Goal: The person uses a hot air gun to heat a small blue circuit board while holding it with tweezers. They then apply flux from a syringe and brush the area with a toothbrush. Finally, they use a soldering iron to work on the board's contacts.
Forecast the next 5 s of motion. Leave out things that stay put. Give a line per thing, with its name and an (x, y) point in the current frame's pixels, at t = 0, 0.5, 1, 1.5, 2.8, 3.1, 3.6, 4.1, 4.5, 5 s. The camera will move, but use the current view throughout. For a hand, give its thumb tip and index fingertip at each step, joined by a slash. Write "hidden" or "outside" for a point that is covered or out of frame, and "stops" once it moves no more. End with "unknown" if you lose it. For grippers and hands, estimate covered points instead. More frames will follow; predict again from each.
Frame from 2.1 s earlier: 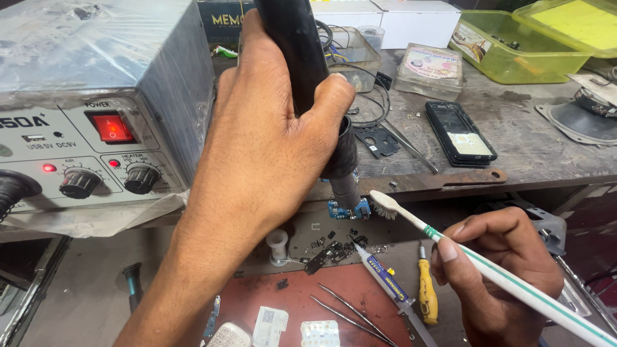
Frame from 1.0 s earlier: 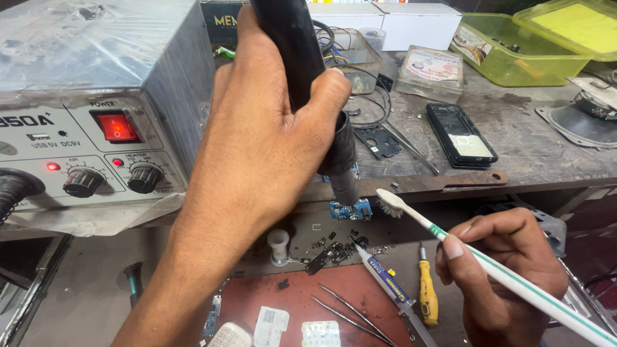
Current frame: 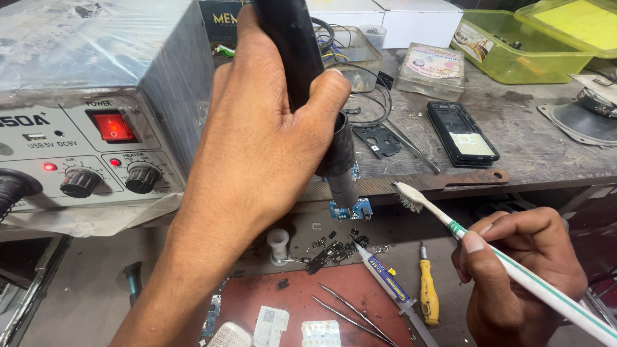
black hot air gun: (303, 69) (314, 77) (304, 71) (304, 72) (292, 67) (277, 63) (271, 60) (268, 59) stops
white and green toothbrush: (511, 269) (508, 272) (504, 274) (503, 274) (452, 284) (439, 286) (438, 287) (432, 291) (439, 289) (429, 298)
left hand: (333, 73)/(296, 29) (341, 80)/(304, 52) (334, 75)/(295, 36) (337, 75)/(300, 34) (323, 71)/(288, 31) (308, 57)/(268, 30) (304, 51)/(263, 15) (300, 53)/(262, 14) (301, 54)/(261, 18) (298, 49)/(262, 11)
right hand: (473, 233)/(494, 232) (473, 236)/(493, 236) (471, 237)/(489, 241) (471, 237)/(487, 240) (422, 256)/(440, 258) (410, 258)/(427, 263) (411, 260)/(427, 266) (410, 266)/(425, 276) (412, 261)/(429, 268) (404, 267)/(420, 273)

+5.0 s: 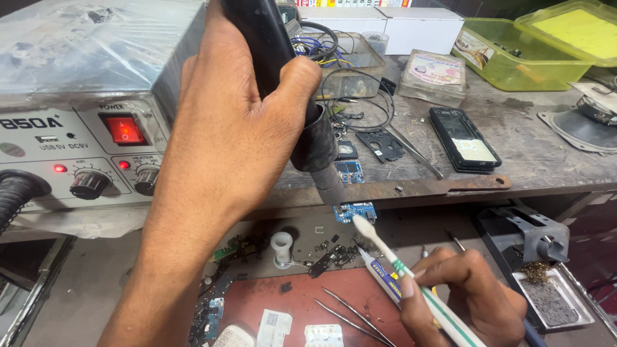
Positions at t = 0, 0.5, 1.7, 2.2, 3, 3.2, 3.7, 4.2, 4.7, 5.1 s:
black hot air gun: (275, 64) (274, 63) (253, 61) (255, 61) (265, 64) (263, 64) (197, 55) (157, 94) (16, 142) outside
white and green toothbrush: (432, 302) (428, 297) (427, 294) (429, 300) (437, 306) (442, 304) (439, 281) (433, 268) (432, 268) (421, 261)
left hand: (306, 55)/(271, 18) (306, 59)/(274, 31) (279, 46)/(254, 23) (284, 48)/(256, 26) (293, 54)/(270, 23) (293, 46)/(267, 11) (247, 44)/(205, 20) (114, 31)/(149, 82) outside/(9, 134) outside
right hand: (406, 270)/(422, 277) (406, 272)/(419, 279) (407, 272)/(423, 280) (409, 272)/(425, 281) (416, 272)/(429, 283) (417, 272)/(432, 285) (422, 260)/(438, 260) (421, 250)/(439, 246) (417, 250)/(430, 245) (409, 249)/(417, 236)

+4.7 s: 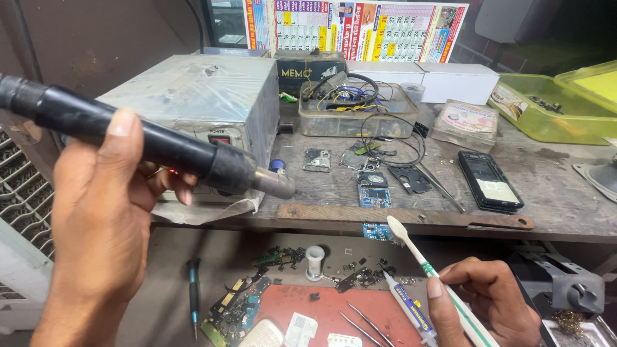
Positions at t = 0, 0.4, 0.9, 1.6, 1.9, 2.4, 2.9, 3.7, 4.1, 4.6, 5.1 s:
black hot air gun: (164, 147) (107, 145) (66, 124) (60, 115) (64, 110) (70, 116) (72, 116) (62, 129) (62, 129) (62, 129) hidden
white and green toothbrush: (452, 298) (441, 288) (371, 230) (257, 127) (258, 124) (258, 124) (254, 120) (248, 125) (247, 130) (249, 137) (342, 200)
left hand: (120, 121)/(154, 142) (53, 136)/(102, 136) (22, 153)/(35, 150) (48, 135)/(50, 135) (65, 129)/(57, 128) (75, 130)/(69, 138) (62, 139)/(68, 149) (55, 175)/(81, 169) (137, 181)/(143, 184) (219, 195)/(226, 201) (295, 210)/(303, 218)
right hand: (438, 279)/(451, 275) (429, 275)/(439, 264) (324, 234)/(344, 201) (218, 139)/(242, 96) (225, 136)/(243, 102) (224, 136)/(243, 105) (221, 136)/(242, 100) (213, 151)/(232, 109) (212, 151)/(234, 111) (218, 156)/(235, 113) (300, 202)/(324, 184)

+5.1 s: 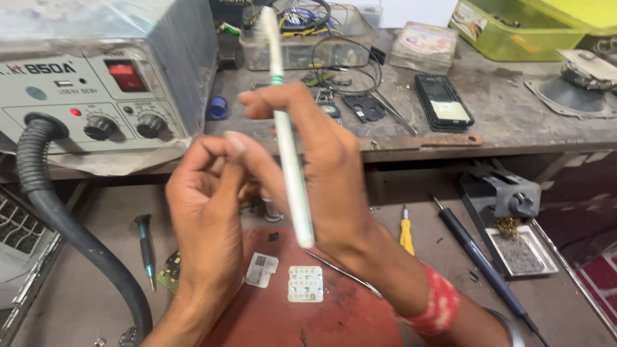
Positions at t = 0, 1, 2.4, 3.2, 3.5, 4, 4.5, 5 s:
white and green toothbrush: (284, 130) (404, 223) (436, 268) (455, 267) (463, 267) (485, 268) (449, 267) (436, 267)
left hand: (237, 149)/(249, 157) (344, 208)/(347, 201) (388, 253)/(394, 250) (389, 270)/(404, 244) (387, 255)/(419, 239) (378, 253)/(401, 228) (417, 267)/(437, 227) (418, 301)/(428, 291)
right hand: (237, 137)/(261, 113) (361, 225)/(373, 202) (395, 263)/(405, 245) (413, 270)/(423, 250) (424, 267)/(431, 247) (446, 262)/(455, 245) (423, 273)/(432, 234) (433, 283)/(432, 221)

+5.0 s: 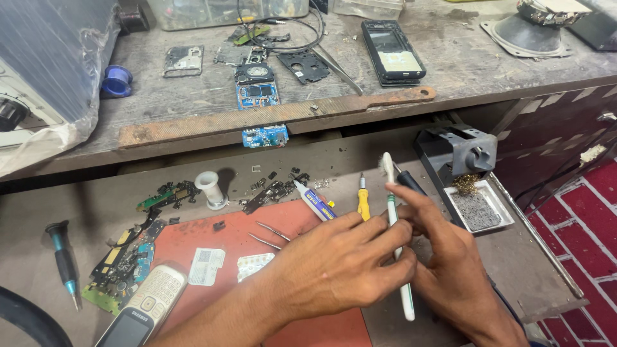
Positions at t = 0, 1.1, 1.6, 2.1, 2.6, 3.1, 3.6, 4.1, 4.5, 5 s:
white and green toothbrush: (396, 238) (353, 229) (361, 235) (356, 230) (353, 240) (360, 254) stops
blue and black soldering iron: (414, 188) (439, 216) (441, 217) (447, 220) (448, 222) (440, 232) (466, 233) (475, 229) (452, 215) (433, 211)
left hand: (381, 273)/(390, 262) (348, 266)/(365, 238) (358, 275)/(377, 247) (355, 266)/(362, 252) (354, 260)/(366, 245) (396, 228)/(402, 203) (404, 232)/(411, 214) (402, 234)/(417, 212) (379, 221)/(371, 207) (313, 246)/(330, 220)
right hand: (398, 250)/(393, 187) (423, 214)/(438, 209) (424, 222)/(433, 204) (432, 227)/(440, 201) (433, 231)/(440, 202) (424, 239)/(423, 207) (408, 268)/(408, 255) (452, 218)/(425, 210) (445, 206)/(422, 204) (432, 200)/(410, 198)

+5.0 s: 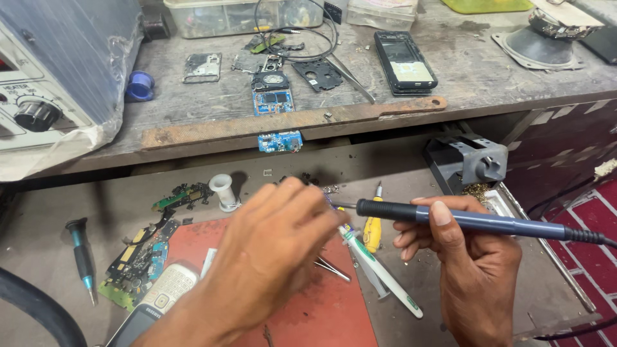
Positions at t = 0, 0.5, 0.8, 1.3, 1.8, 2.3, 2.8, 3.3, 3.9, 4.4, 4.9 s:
blue and black soldering iron: (443, 218) (427, 212) (432, 212) (435, 208) (428, 199) (423, 202) (419, 207) (419, 204) (417, 204) (415, 204) (412, 204)
white solder wire spool: (225, 192) (225, 192) (225, 192) (227, 190) (232, 203) (234, 192) (235, 184) (245, 185) (243, 186) stops
left hand: (323, 250)/(339, 224) (237, 223)/(239, 211) (223, 220)/(224, 206) (233, 214)/(232, 172) (238, 216)/(239, 182) (251, 210)/(254, 164) (259, 215)/(248, 150) (268, 214)/(257, 148) (266, 215)/(257, 150) stops
right hand: (441, 208)/(419, 206) (408, 206)/(401, 198) (420, 200)/(413, 207) (427, 192)/(421, 210) (434, 185)/(425, 203) (433, 193)/(415, 196) (435, 203)/(410, 194) (429, 190)/(414, 201) (426, 191)/(414, 206) (422, 191)/(409, 204) (417, 192)/(409, 203)

